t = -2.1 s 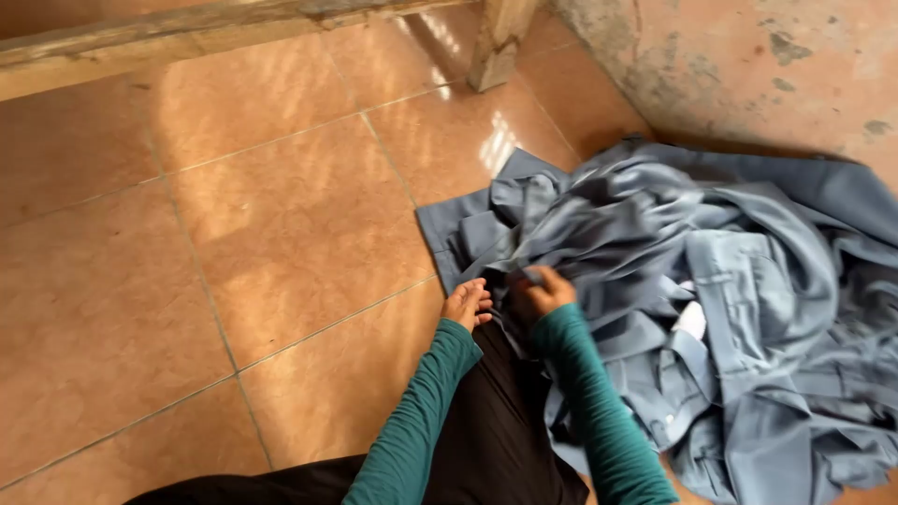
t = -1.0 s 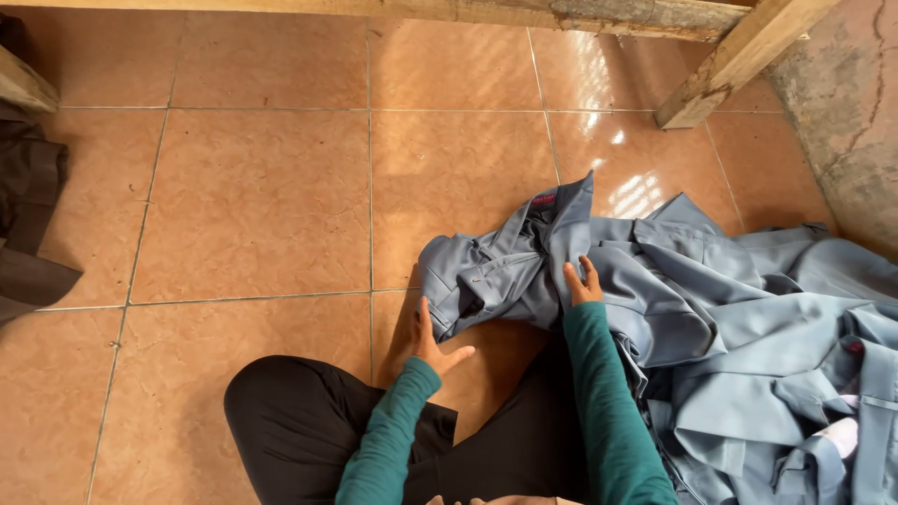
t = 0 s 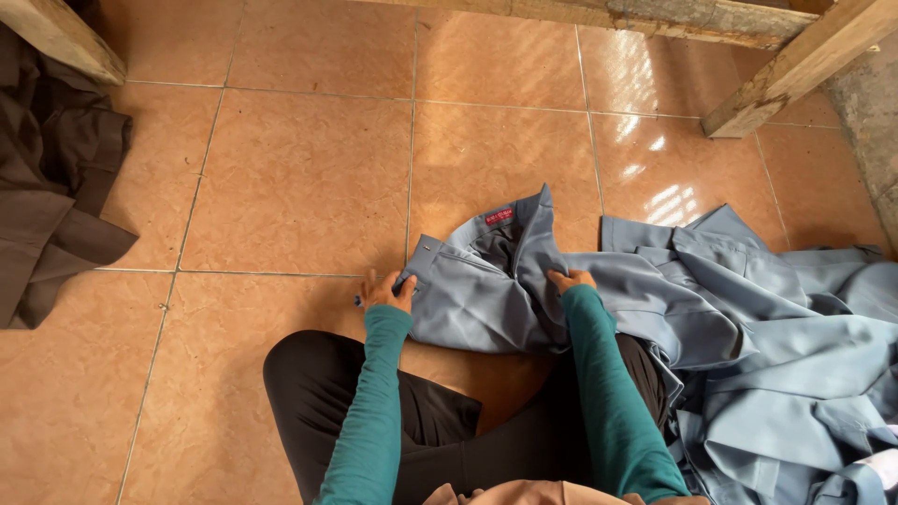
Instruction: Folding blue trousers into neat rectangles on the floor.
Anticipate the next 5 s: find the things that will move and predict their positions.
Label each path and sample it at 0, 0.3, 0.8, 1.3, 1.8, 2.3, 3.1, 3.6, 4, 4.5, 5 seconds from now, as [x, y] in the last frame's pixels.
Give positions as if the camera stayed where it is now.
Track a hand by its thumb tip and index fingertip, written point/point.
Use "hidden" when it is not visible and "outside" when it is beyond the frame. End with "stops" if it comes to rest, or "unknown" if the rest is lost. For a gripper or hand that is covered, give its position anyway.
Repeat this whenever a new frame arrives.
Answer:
blue trousers: [526, 288] [527, 259] [508, 275] [433, 263] [436, 265] [432, 269] [388, 265] [365, 247] [377, 262] [368, 265] [369, 262]
left hand: [417, 273]/[400, 271] [394, 227]/[383, 212] [397, 288]/[391, 296] [260, 271]/[232, 287] [267, 292]/[245, 286] [352, 281]/[360, 284] [260, 292]/[249, 289] [240, 248]/[243, 263] [200, 299]/[222, 306] [422, 312]/[412, 285] [420, 322]/[419, 301]
right hand: [549, 274]/[558, 276] [588, 228]/[601, 208] [457, 332]/[440, 315] [493, 327]/[485, 299] [514, 313]/[510, 291] [488, 332]/[480, 315] [461, 355]/[471, 322] [580, 240]/[574, 241] [586, 313]/[580, 297] [551, 291]/[583, 284] [572, 287]/[590, 263]

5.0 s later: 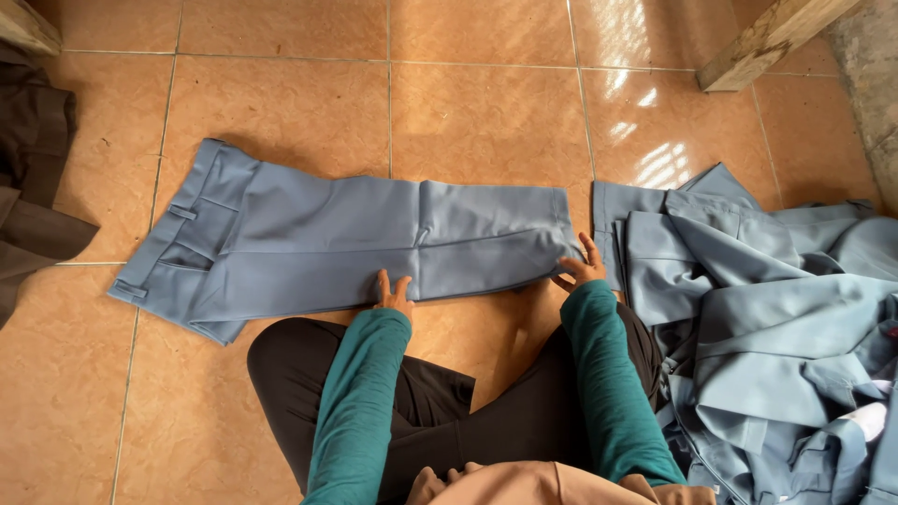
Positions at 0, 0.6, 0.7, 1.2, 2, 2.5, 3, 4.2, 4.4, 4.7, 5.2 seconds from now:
blue trousers: [351, 245] [349, 247] [351, 243] [369, 255] [409, 264] [411, 256] [398, 256] [458, 249] [456, 250] stops
left hand: [409, 303]/[407, 282] [410, 304]/[405, 280] [397, 297]/[400, 279] [408, 320]/[418, 300] [468, 332]/[467, 299] [434, 277]/[445, 274] [437, 295]/[425, 273] [383, 261]/[376, 269] [390, 276]/[381, 259] [378, 282]/[354, 270] [402, 292]/[381, 292]
right hand: [564, 261]/[582, 235] [564, 244]/[559, 228] [578, 218]/[569, 202] [637, 293]/[624, 277] [701, 239]/[716, 234] [528, 261]/[545, 215] [583, 272]/[597, 259] [462, 276]/[468, 246] [501, 306]/[512, 275] [505, 309]/[515, 281] [487, 341]/[486, 282]

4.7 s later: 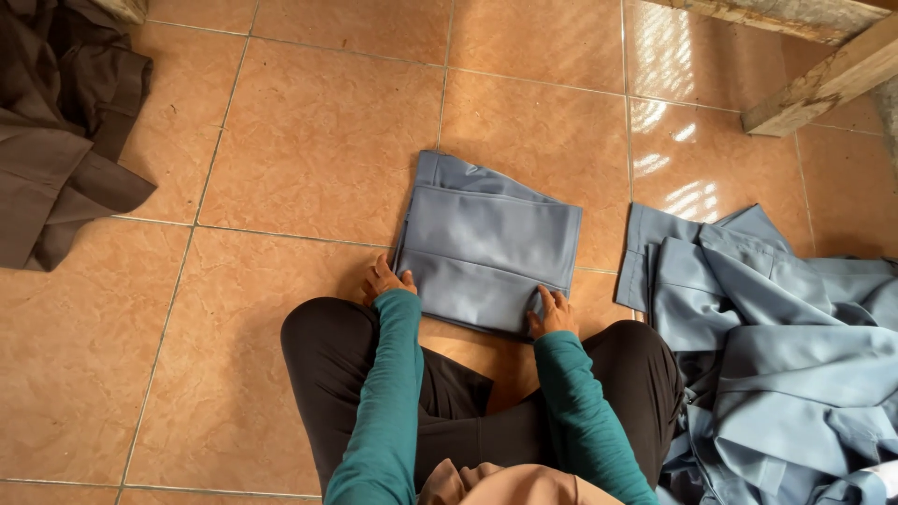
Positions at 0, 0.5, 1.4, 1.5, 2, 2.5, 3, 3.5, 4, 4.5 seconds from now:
blue trousers: [485, 248] [536, 264] [512, 248] [522, 247] [512, 274] [486, 278] [364, 288] outside [103, 393] outside
left hand: [408, 270]/[385, 256] [431, 282]/[408, 281] [487, 315]/[491, 343] [486, 324]/[472, 351] [466, 345]/[455, 352] [477, 340]/[450, 348] [400, 274]/[392, 281] [169, 440]/[107, 452] [214, 461]/[163, 475] [281, 293]/[265, 283]
right hand: [527, 313]/[540, 287] [507, 341]/[514, 283] [510, 305]/[535, 282] [518, 303]/[552, 276] [544, 280]/[564, 261] [554, 268]/[567, 265] [503, 186]/[512, 183] [269, 277]/[279, 256] [324, 283]/[316, 270] [399, 309]/[393, 301]

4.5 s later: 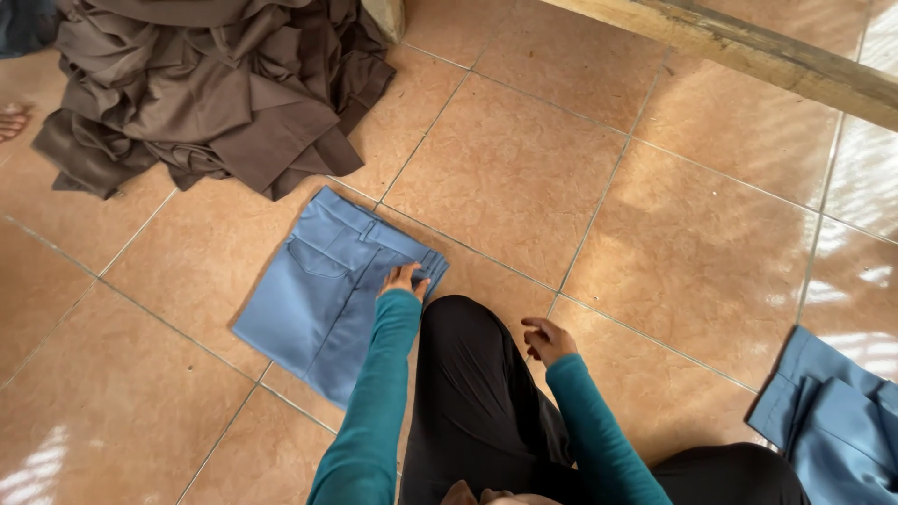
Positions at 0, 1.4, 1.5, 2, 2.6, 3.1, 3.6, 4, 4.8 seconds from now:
blue trousers: [337, 295] [380, 286] stops
blue trousers: hidden outside outside outside outside [811, 467] [799, 442] [829, 444] [753, 392]
left hand: [430, 280]/[420, 267] [659, 353]/[660, 340] [721, 395]/[723, 383] outside outside [655, 293]/[633, 279] [602, 349]/[588, 344] [606, 353]/[609, 315] [552, 280]/[541, 276]
right hand: [528, 335]/[523, 325] [720, 385]/[743, 371] [814, 449]/[840, 444] outside outside outside [657, 416]/[663, 406] [790, 360]/[804, 360] [620, 345]/[631, 319]

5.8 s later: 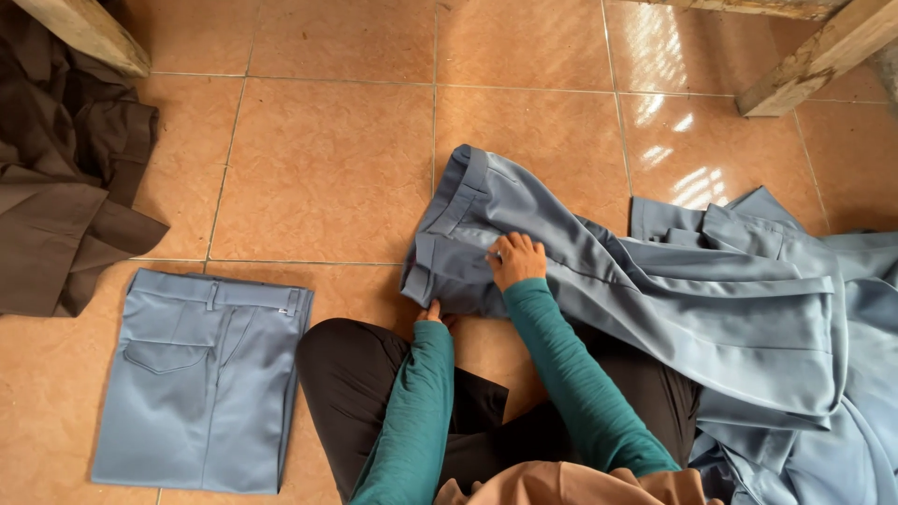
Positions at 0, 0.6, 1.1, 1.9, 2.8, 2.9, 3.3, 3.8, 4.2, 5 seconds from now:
blue trousers: [610, 288] [603, 287] [566, 271] [504, 253] [433, 247] [430, 245] [424, 247] [366, 218] [348, 229] [349, 226]
left hand: [443, 292]/[433, 303] [434, 284]/[437, 305] [394, 260]/[385, 284] [444, 275]/[450, 305] [333, 265]/[362, 285] [357, 274]/[385, 292] [470, 246]/[491, 268] [316, 220]/[345, 216] [335, 254]/[339, 271] [353, 254]/[347, 279]
right hand: [490, 259]/[496, 251] [471, 323]/[473, 323] [507, 315]/[498, 304] [507, 317]/[494, 304] [527, 309]/[523, 296] [527, 307]/[523, 292] [529, 299]/[527, 280] [513, 316]/[505, 303] [525, 275]/[531, 272] [500, 281]/[505, 278]

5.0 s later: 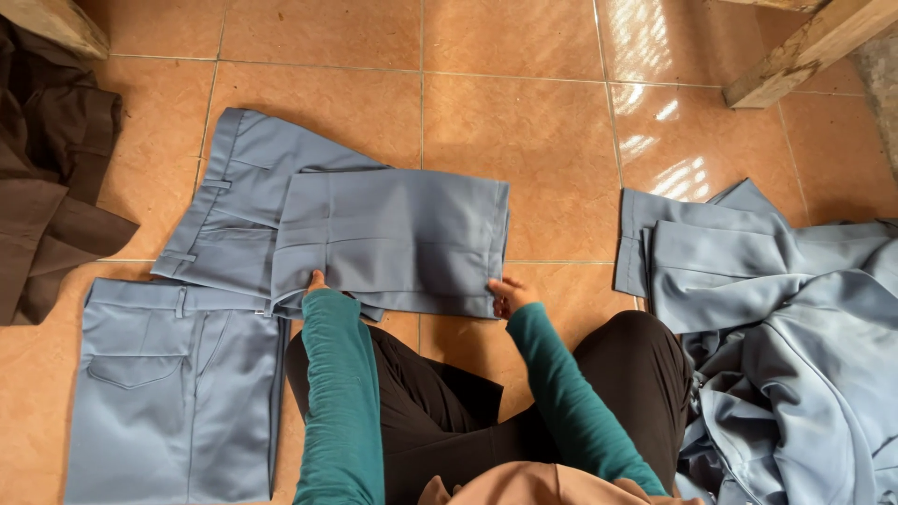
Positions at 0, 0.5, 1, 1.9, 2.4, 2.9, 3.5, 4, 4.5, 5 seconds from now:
blue trousers: [334, 227] [336, 227] [340, 232] [370, 235] [424, 250] [511, 246] [440, 226] [417, 232] [423, 240] [483, 252]
left hand: [338, 256]/[333, 281] [304, 266]/[303, 291] [337, 252]/[334, 277] [386, 286]/[376, 300] [463, 308]/[466, 319] [511, 311]/[509, 291] [446, 248]/[460, 256] [442, 280]/[428, 268] [437, 295]/[434, 273] [511, 368]/[503, 317]
right hand: [490, 281]/[494, 278] [496, 302]/[505, 303] [489, 279]/[516, 274] [553, 285]/[560, 272] [670, 253]/[679, 249] [833, 239]/[836, 227] [553, 236]/[557, 207] [595, 277]/[607, 263] [598, 279]/[605, 277] [619, 252]/[631, 245]

